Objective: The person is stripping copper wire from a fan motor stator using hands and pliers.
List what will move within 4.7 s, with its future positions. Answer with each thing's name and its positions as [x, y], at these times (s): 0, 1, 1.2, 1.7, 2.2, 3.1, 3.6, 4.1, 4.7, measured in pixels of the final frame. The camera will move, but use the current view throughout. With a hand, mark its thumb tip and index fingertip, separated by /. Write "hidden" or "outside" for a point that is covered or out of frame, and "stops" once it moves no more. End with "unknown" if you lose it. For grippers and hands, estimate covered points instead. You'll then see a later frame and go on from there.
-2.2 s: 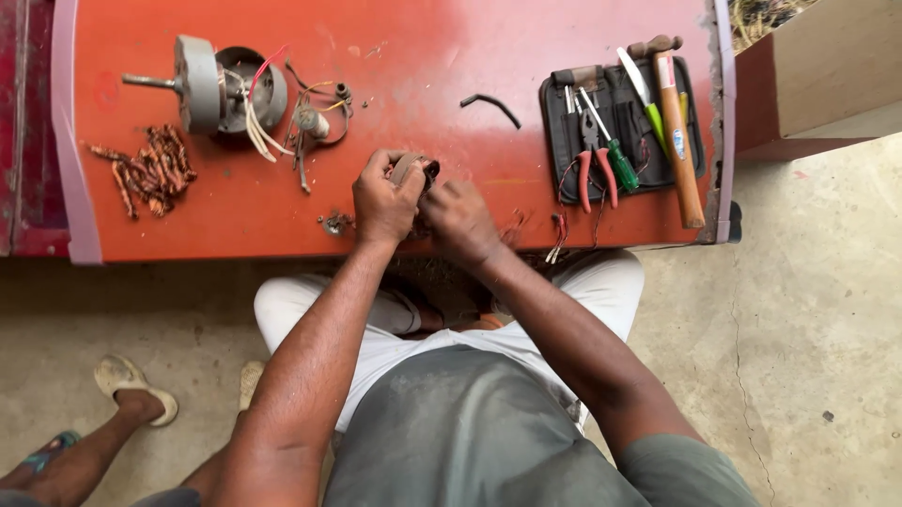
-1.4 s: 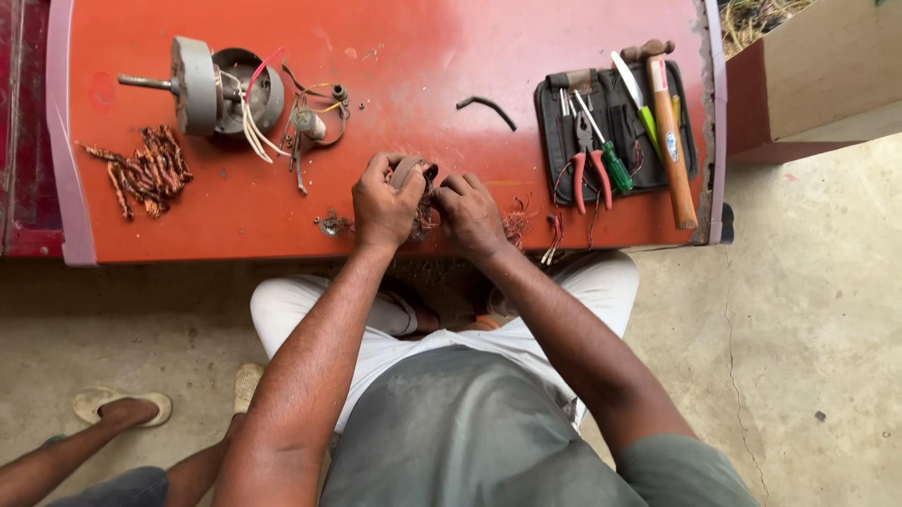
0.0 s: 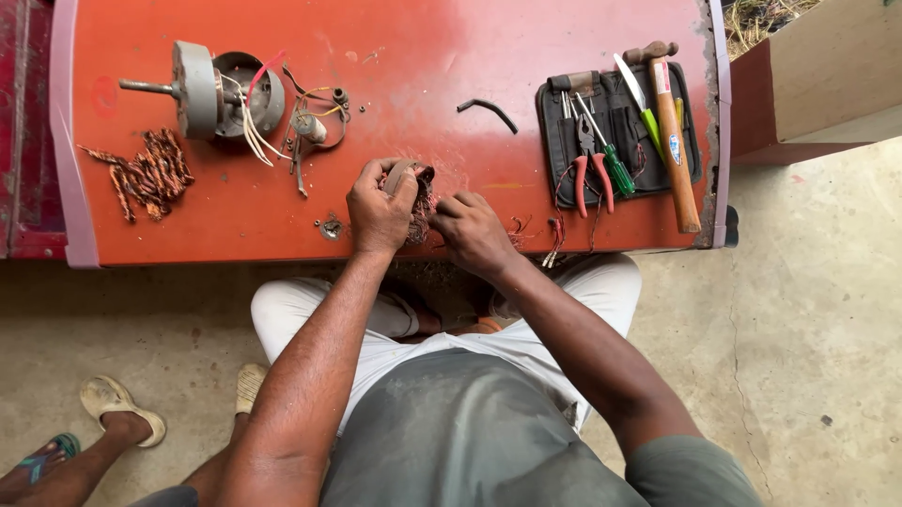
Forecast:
right hand: [441, 231]/[428, 219] [431, 216]/[425, 196] [436, 218]/[434, 200] [437, 218]/[428, 200] [423, 225]/[403, 212] [439, 216]/[440, 209] [444, 206]/[444, 202] [439, 216]/[441, 212] [420, 212]/[422, 208]

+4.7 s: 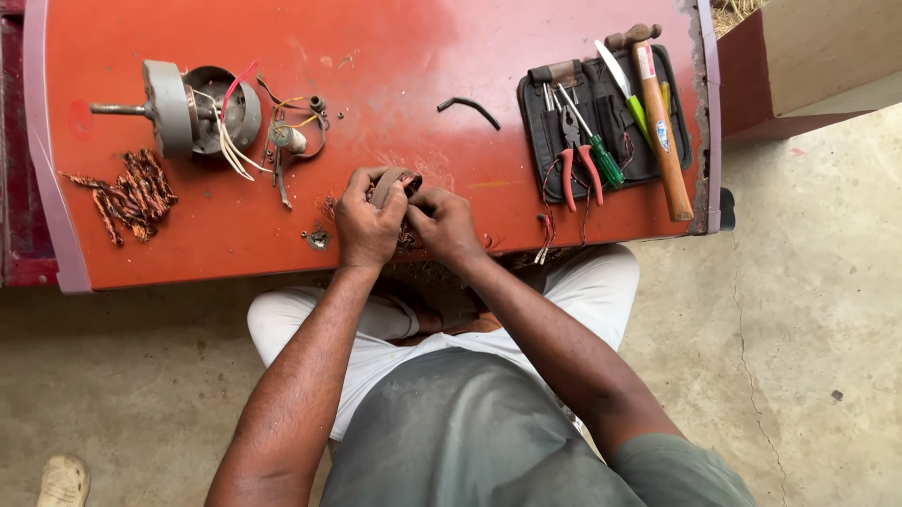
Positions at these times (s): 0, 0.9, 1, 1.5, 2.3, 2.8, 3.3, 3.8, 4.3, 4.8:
long bundle of copper wire: [411, 238] [410, 234] [411, 239] [418, 247] [428, 246] [412, 244] [406, 244] stops
right hand: [409, 210]/[411, 206] [417, 217]/[413, 214] [415, 218]/[414, 214] [411, 223]/[403, 221] [430, 219]/[416, 210] [421, 231]/[408, 212] [411, 231]/[402, 212] [410, 223]/[398, 213] [408, 217]/[394, 215] [402, 240]/[392, 230]

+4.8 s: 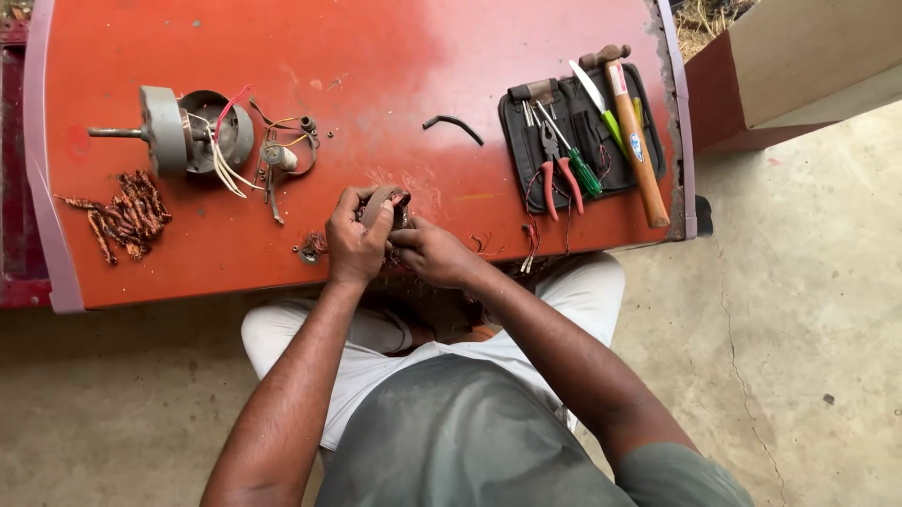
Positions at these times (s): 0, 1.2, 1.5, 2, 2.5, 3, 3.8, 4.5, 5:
ring-shaped motor stator: [383, 210] [372, 226] [392, 202] [384, 197] stops
long bundle of copper wire: [397, 258] [522, 187] [559, 215] [491, 229] [452, 215] [437, 203] [440, 180] [407, 232] [401, 242]
left hand: [387, 204]/[383, 195] [352, 201]/[356, 189] [361, 172]/[374, 167] [430, 232]/[402, 176] [424, 229]/[405, 208] [383, 221]/[388, 223] [425, 195]/[410, 210] [369, 150]/[377, 175] [358, 159]/[373, 176]
right hand: [395, 253]/[385, 244] [545, 193]/[534, 177] [585, 217]/[577, 202] [504, 228]/[491, 217] [474, 250]/[461, 200] [494, 213]/[494, 207] [483, 214]/[495, 214] [411, 214]/[396, 235] [394, 273]/[383, 258]

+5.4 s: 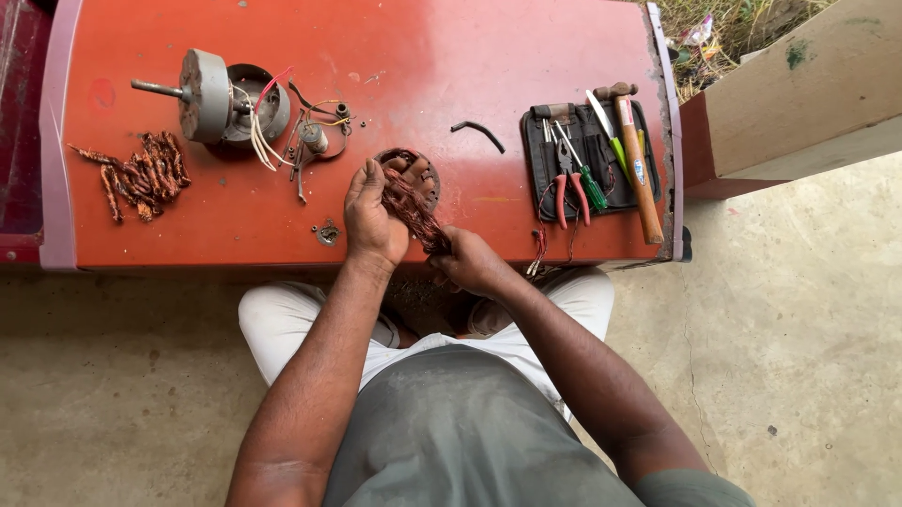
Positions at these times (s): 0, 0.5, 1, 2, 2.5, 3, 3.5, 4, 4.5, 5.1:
long bundle of copper wire: [419, 221] [406, 239] [440, 246] [434, 265] [430, 276] [428, 278] [436, 257] [439, 270] [435, 256] [441, 268]
left hand: [365, 159]/[389, 161] [344, 167]/[359, 184] [395, 243]/[376, 181] [436, 281]/[414, 288] [417, 266]/[429, 241] [407, 283]/[399, 276] [432, 263]/[411, 258] [420, 262]/[413, 255] [435, 270]/[415, 280] [426, 266]/[425, 247]
right hand: [431, 264]/[426, 255] [411, 263]/[436, 259] [460, 270]/[472, 287] [454, 271]/[458, 259] [449, 287]/[432, 300] [441, 298]/[442, 283] [455, 273]/[449, 243] [461, 277]/[443, 298] [458, 263]/[456, 249] [456, 275]/[447, 293]

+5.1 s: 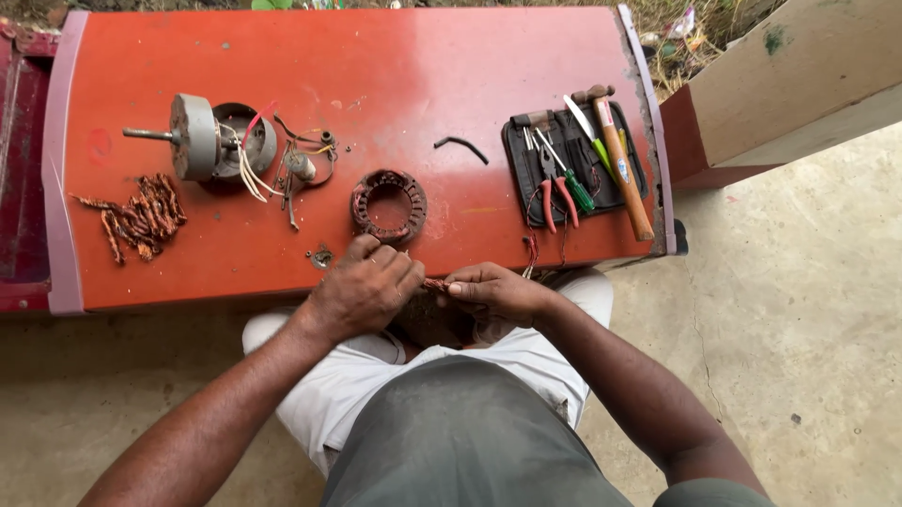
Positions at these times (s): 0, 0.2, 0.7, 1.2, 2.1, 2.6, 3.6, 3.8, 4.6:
long bundle of copper wire: [431, 283] [427, 283] [436, 274] [423, 271] [416, 252] [409, 246] [419, 282] [409, 274] [408, 272]
left hand: [414, 283]/[412, 264] [408, 287]/[394, 285] [413, 279]/[415, 273] [418, 282]/[393, 271] [382, 254]/[360, 254] [350, 251]/[374, 268] [412, 277]/[418, 253] [409, 292]/[396, 255] [383, 263]/[397, 263]
right hand: [448, 288]/[441, 306] [441, 291]/[435, 277] [442, 289]/[450, 277] [428, 285]/[429, 284] [470, 253]/[457, 267] [463, 247]/[452, 238] [423, 290]/[414, 269] [418, 280]/[413, 260] [437, 262]/[416, 259]

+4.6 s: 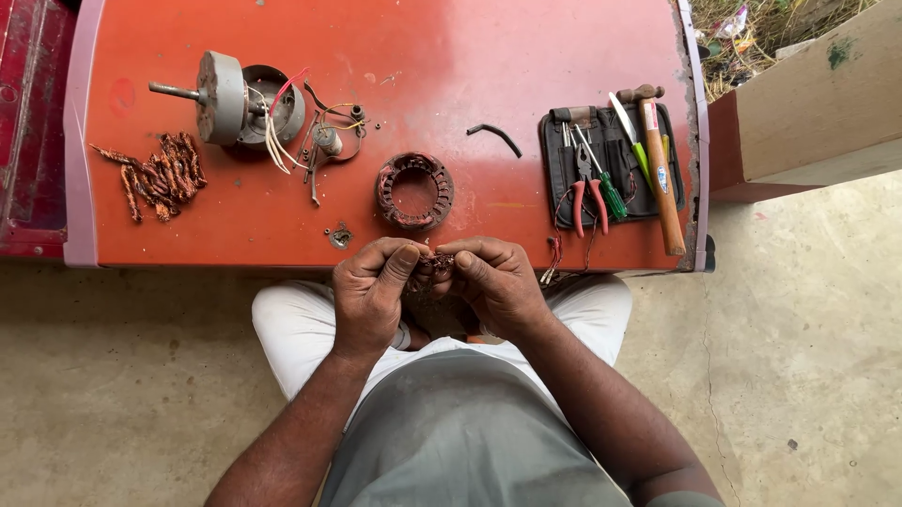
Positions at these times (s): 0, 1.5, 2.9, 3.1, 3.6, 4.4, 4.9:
long bundle of copper wire: [434, 265] [431, 246] [163, 211] [136, 188] [168, 194] [168, 182] [168, 182]
left hand: [410, 253]/[424, 254] [408, 221]/[418, 216] [212, 246]/[219, 228] [199, 230]/[182, 216] [221, 224]/[202, 213] [226, 230]/[186, 228] [412, 182]/[389, 151]
right hand: [465, 257]/[443, 251] [452, 261]/[448, 245] [212, 160]/[206, 157] [183, 138]/[180, 135] [222, 149]/[197, 143] [426, 231]/[415, 217] [452, 193]/[468, 163]

